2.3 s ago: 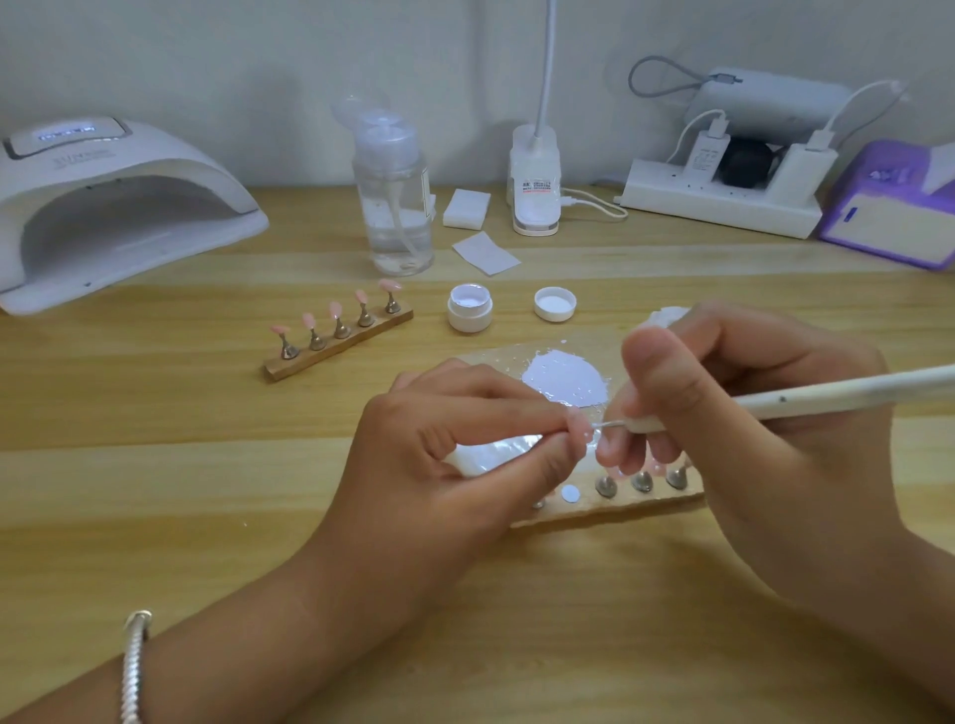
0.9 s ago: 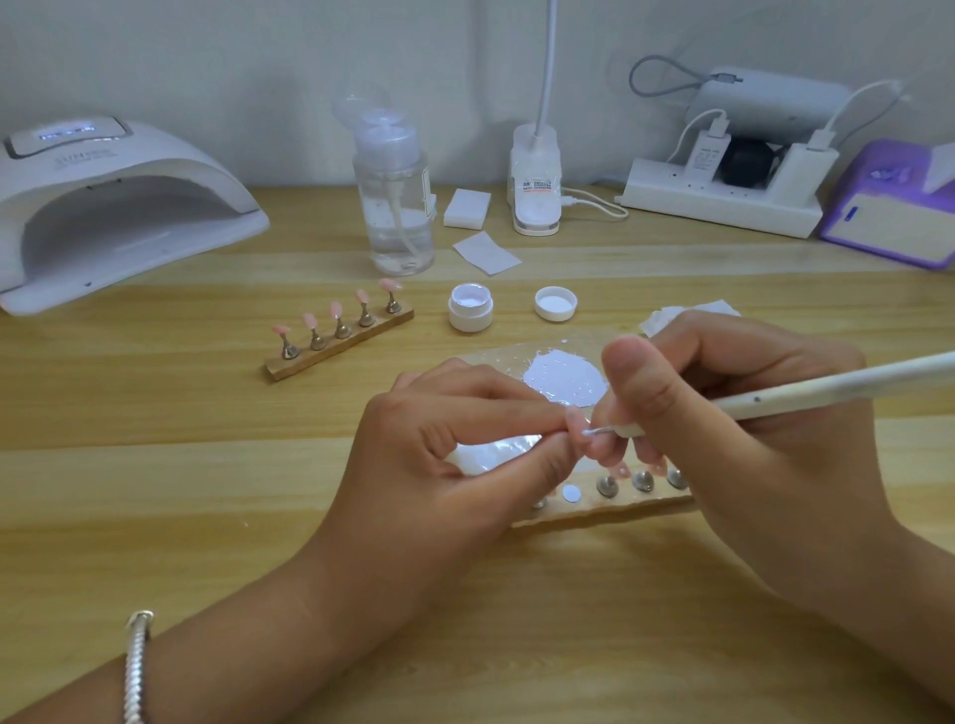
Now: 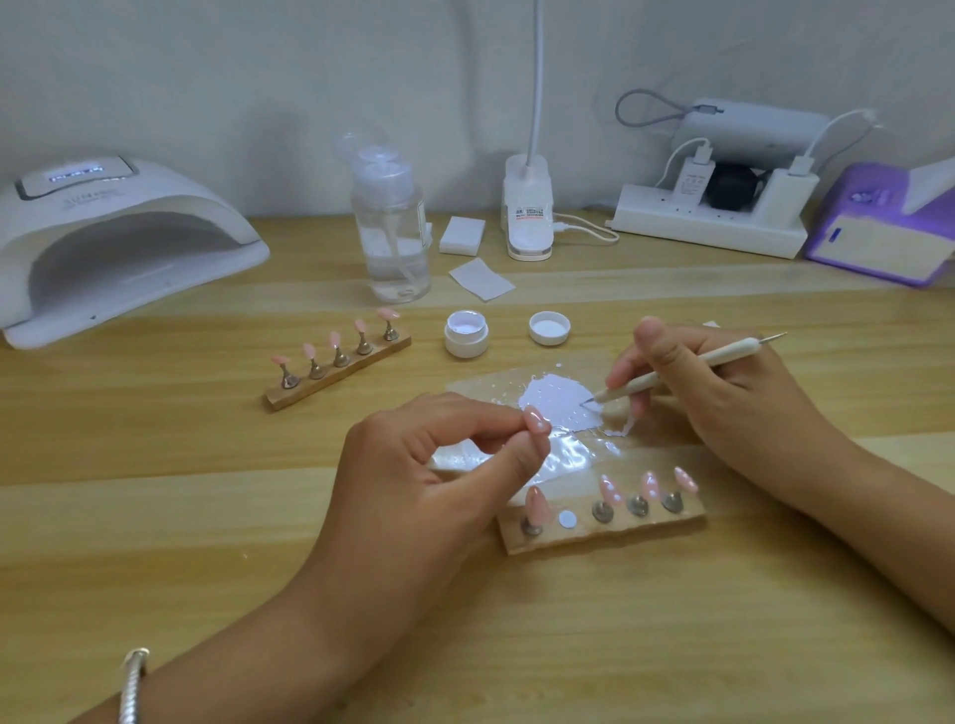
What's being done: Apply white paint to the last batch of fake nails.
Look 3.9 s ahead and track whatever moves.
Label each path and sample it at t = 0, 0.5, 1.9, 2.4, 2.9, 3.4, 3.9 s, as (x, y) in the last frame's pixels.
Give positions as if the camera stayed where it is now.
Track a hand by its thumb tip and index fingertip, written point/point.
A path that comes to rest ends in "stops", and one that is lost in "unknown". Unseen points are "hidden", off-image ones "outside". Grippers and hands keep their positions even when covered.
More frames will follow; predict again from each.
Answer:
white dotting tool: (683, 367) (683, 370) (764, 409) (760, 408) (759, 409) (817, 308) (737, 343)
pink fake nail on a metal holder: (537, 422) (540, 430) (577, 461) (577, 460) (578, 460) (569, 451) (551, 428)
left hand: (549, 443)/(554, 442) (557, 448)/(554, 445) (584, 464)/(595, 466) (586, 460)/(602, 463) (586, 468)/(599, 464) (580, 455)/(588, 462) (560, 438)/(562, 456)
right hand: (644, 318)/(611, 385) (643, 316)/(612, 385) (609, 353)/(626, 438) (609, 353)/(626, 433) (609, 362)/(626, 440) (689, 252)/(723, 329) (669, 316)/(663, 337)

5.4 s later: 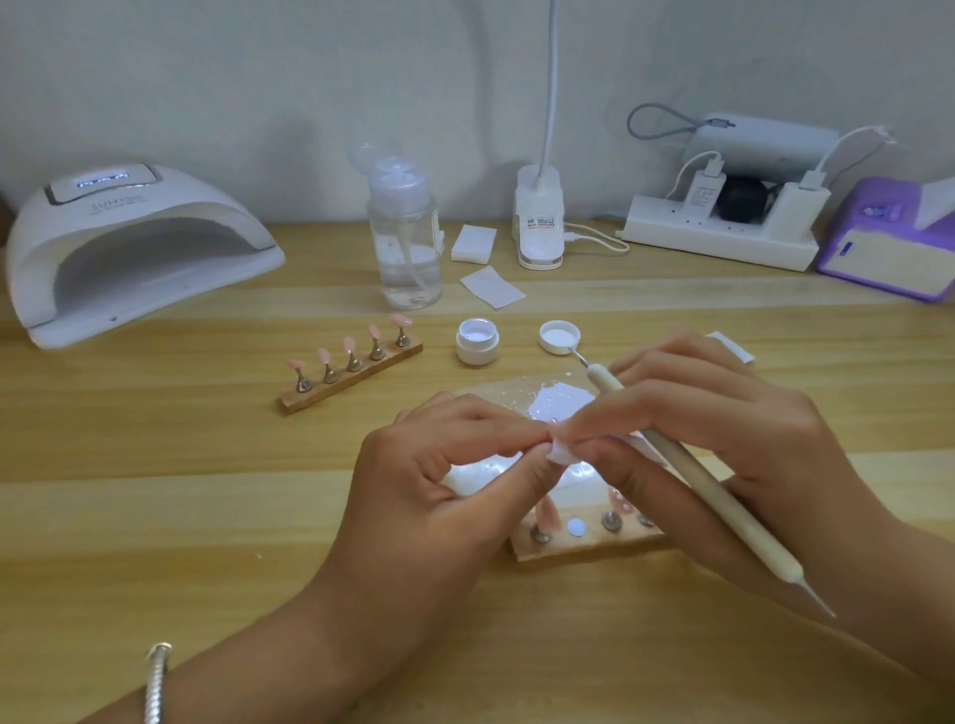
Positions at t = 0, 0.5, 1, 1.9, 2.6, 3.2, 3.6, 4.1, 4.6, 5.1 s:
white dotting tool: (691, 473) (756, 360) (778, 325) (646, 339) (717, 313) (728, 369) (722, 371) (722, 370) (724, 368) (739, 280)
pink fake nail on a metal holder: (557, 439) (548, 421) (526, 407) (533, 436) (545, 424) stops
crumpled white wipe: (564, 449) (653, 340) (655, 384) stops
left hand: (577, 454)/(585, 460) (556, 433)/(568, 436) (538, 418)/(554, 421) (545, 438)/(554, 449) (558, 441)/(567, 435) (567, 439)/(579, 433) (565, 440)/(578, 431) (567, 436)/(586, 429) (566, 440)/(579, 428) (560, 438)/(569, 430)
right hand: (580, 432)/(567, 439) (661, 338)/(664, 334) (713, 274)/(680, 291) (570, 334)/(614, 385) (593, 266)/(588, 340) (576, 324)/(621, 412) (568, 332)/(606, 412) (560, 328)/(603, 410) (579, 320)/(615, 399) (593, 250)/(621, 337)

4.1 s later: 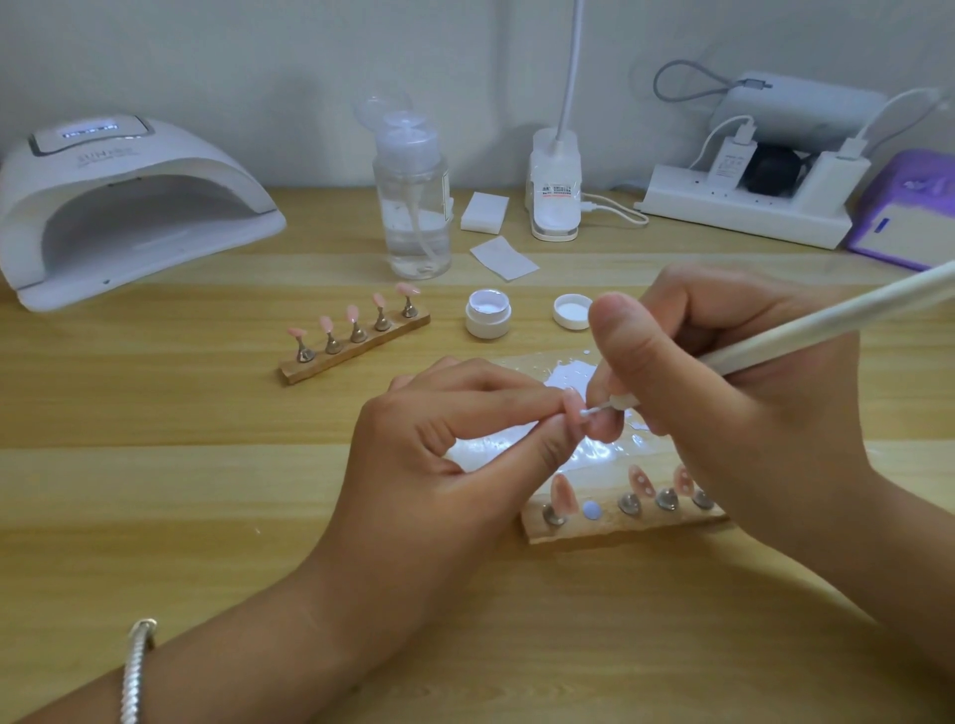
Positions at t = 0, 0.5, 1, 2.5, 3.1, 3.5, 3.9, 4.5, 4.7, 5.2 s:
white dotting tool: (776, 342) (779, 339) (796, 241) (783, 299) (759, 325) (755, 326) (757, 323) (762, 318) (791, 295) (792, 243)
left hand: (590, 413)/(611, 406) (588, 418)/(602, 405) (581, 415)/(591, 407) (573, 425)/(583, 420) (587, 418)/(605, 416) (585, 421)/(605, 414) (586, 418)/(604, 413) (584, 418)/(601, 412) (583, 421)/(596, 418) (591, 425)/(603, 422)
right hand: (588, 294)/(635, 384) (611, 284)/(649, 373) (629, 205)/(651, 308) (631, 246)/(633, 357) (588, 297)/(615, 384) (581, 300)/(608, 382) (581, 300)/(608, 382) (596, 295)/(616, 380) (637, 248)/(651, 345) (624, 228)/(658, 309)

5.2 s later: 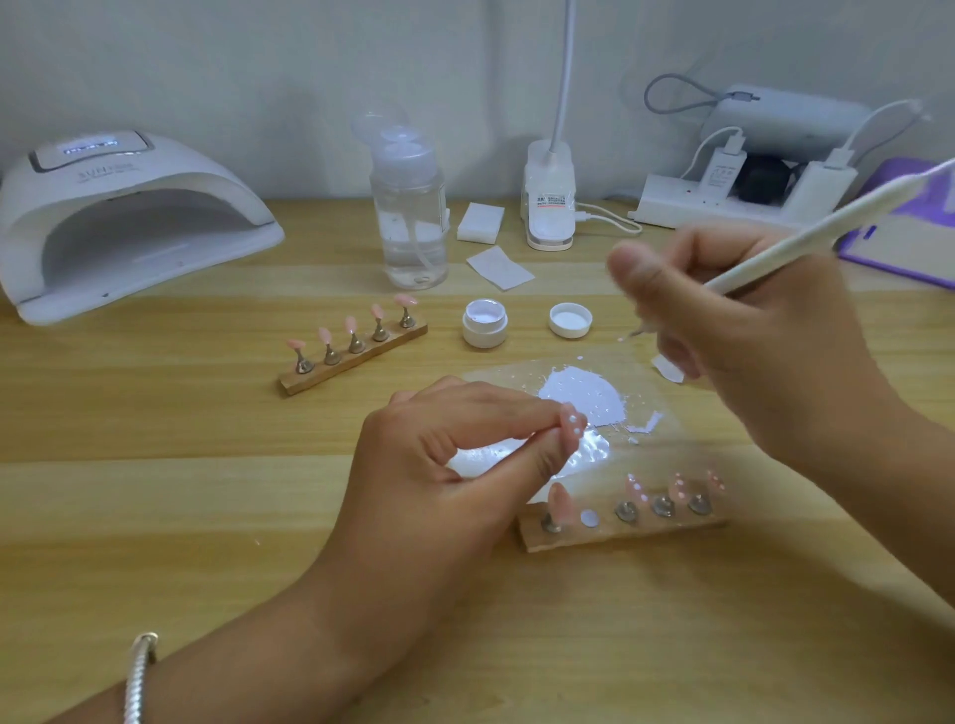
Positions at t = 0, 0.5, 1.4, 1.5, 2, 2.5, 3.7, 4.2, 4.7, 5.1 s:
white dotting tool: (779, 255) (667, 331) (773, 334) (769, 343) (763, 347) (758, 349) (752, 300) (730, 333) (714, 346) (716, 350)
crumpled white wipe: (667, 369) (667, 369) (667, 369) (667, 369) (667, 369) (667, 369) (667, 369) (679, 359) (681, 347) (617, 344)
left hand: (587, 434)/(598, 430) (582, 435)/(592, 434) (587, 432)/(595, 425) (586, 433)/(599, 423) (587, 431)/(606, 426) (587, 434)/(605, 429) (577, 430)/(594, 400) (578, 429)/(597, 396) (582, 425)/(594, 397) (585, 433)/(599, 407)
right hand: (616, 241)/(651, 319) (584, 310)/(598, 382) (611, 289)/(633, 379) (607, 300)/(624, 382) (585, 310)/(605, 390) (584, 316)/(604, 392) (684, 310)/(698, 340) (653, 369)/(679, 364) (665, 354)/(665, 355) (600, 383)/(613, 372)

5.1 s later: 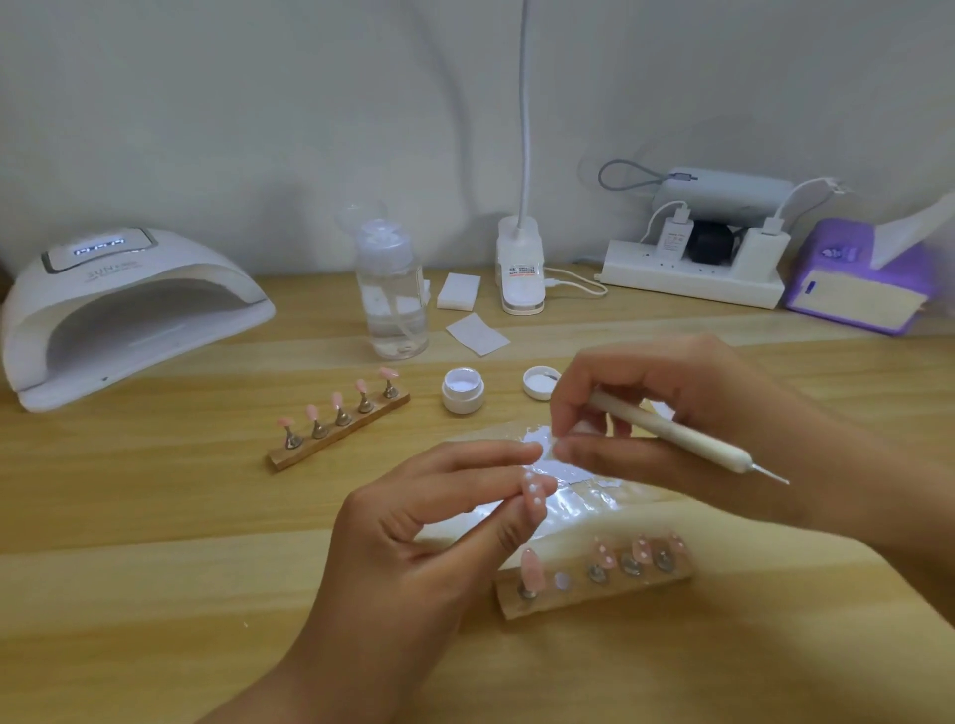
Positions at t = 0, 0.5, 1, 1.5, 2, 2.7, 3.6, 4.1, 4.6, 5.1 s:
white dotting tool: (654, 424) (652, 443) (631, 440) (658, 423) (656, 441) (652, 454) (650, 425) (645, 440) (636, 453) (648, 436)
pink fake nail on a metal holder: (533, 490) (511, 472) (486, 458) (498, 462) (499, 467) (510, 475) (502, 470) (488, 455) (492, 459) (495, 461)
crumpled white wipe: (546, 443) (536, 450) (531, 454) (533, 445) (527, 460) (546, 465) (558, 465) (523, 458) (524, 467) (550, 452)
left hand: (543, 506)/(556, 479) (519, 486)/(535, 456) (499, 468)/(520, 441) (506, 474)/(521, 457) (511, 475)/(525, 459) (516, 488)/(535, 468) (515, 477)/(533, 463) (504, 469)/(512, 433) (504, 475)/(520, 450) (511, 473)/(522, 448)
right hand: (558, 456)/(568, 446) (546, 459)/(542, 456) (521, 461)/(516, 459) (541, 455)/(556, 454) (530, 465)/(540, 469) (514, 489)/(533, 484) (531, 450)/(549, 453) (525, 467)/(530, 459) (518, 469)/(507, 436) (543, 453)/(548, 448)

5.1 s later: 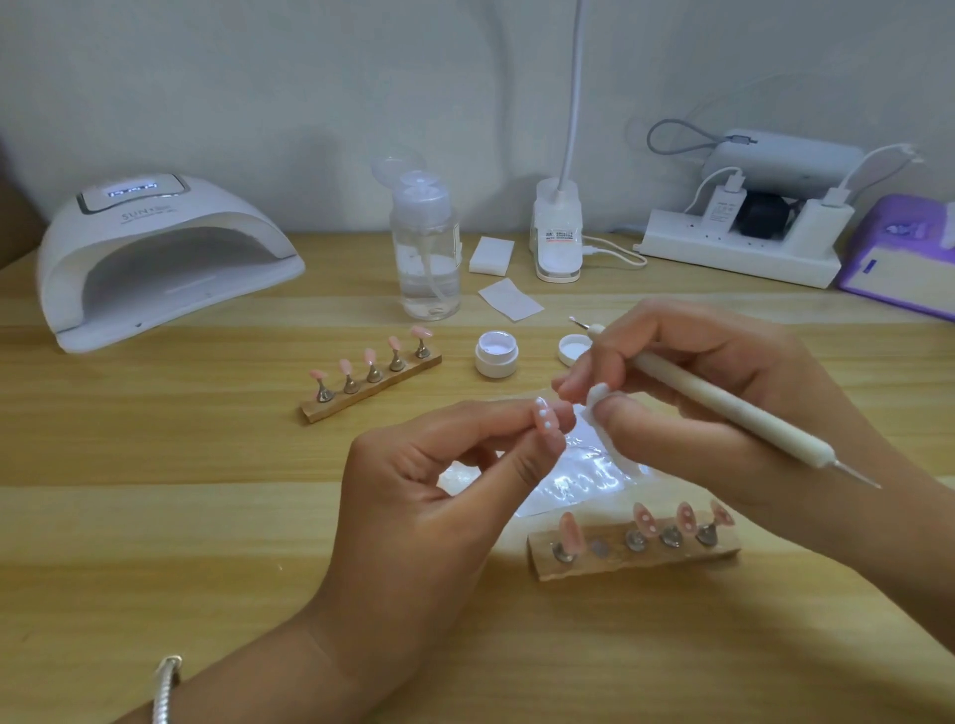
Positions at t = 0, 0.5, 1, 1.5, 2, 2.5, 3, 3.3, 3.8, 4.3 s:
white dotting tool: (716, 400) (722, 424) (715, 434) (707, 444) (705, 449) stops
pink fake nail on a metal holder: (546, 418) (555, 427) (558, 429) stops
crumpled white wipe: (601, 413) (597, 412) (603, 419) (609, 426) (612, 427) (613, 426) (615, 425) (617, 429) stops
left hand: (563, 431)/(576, 405) (568, 434)/(581, 411) (569, 438)/(588, 416) (568, 443)/(595, 436) (573, 447)/(600, 436) (570, 449)/(594, 444) (570, 448)/(594, 446) (572, 450)/(596, 448) (567, 443)/(594, 433) (566, 444)/(593, 409)

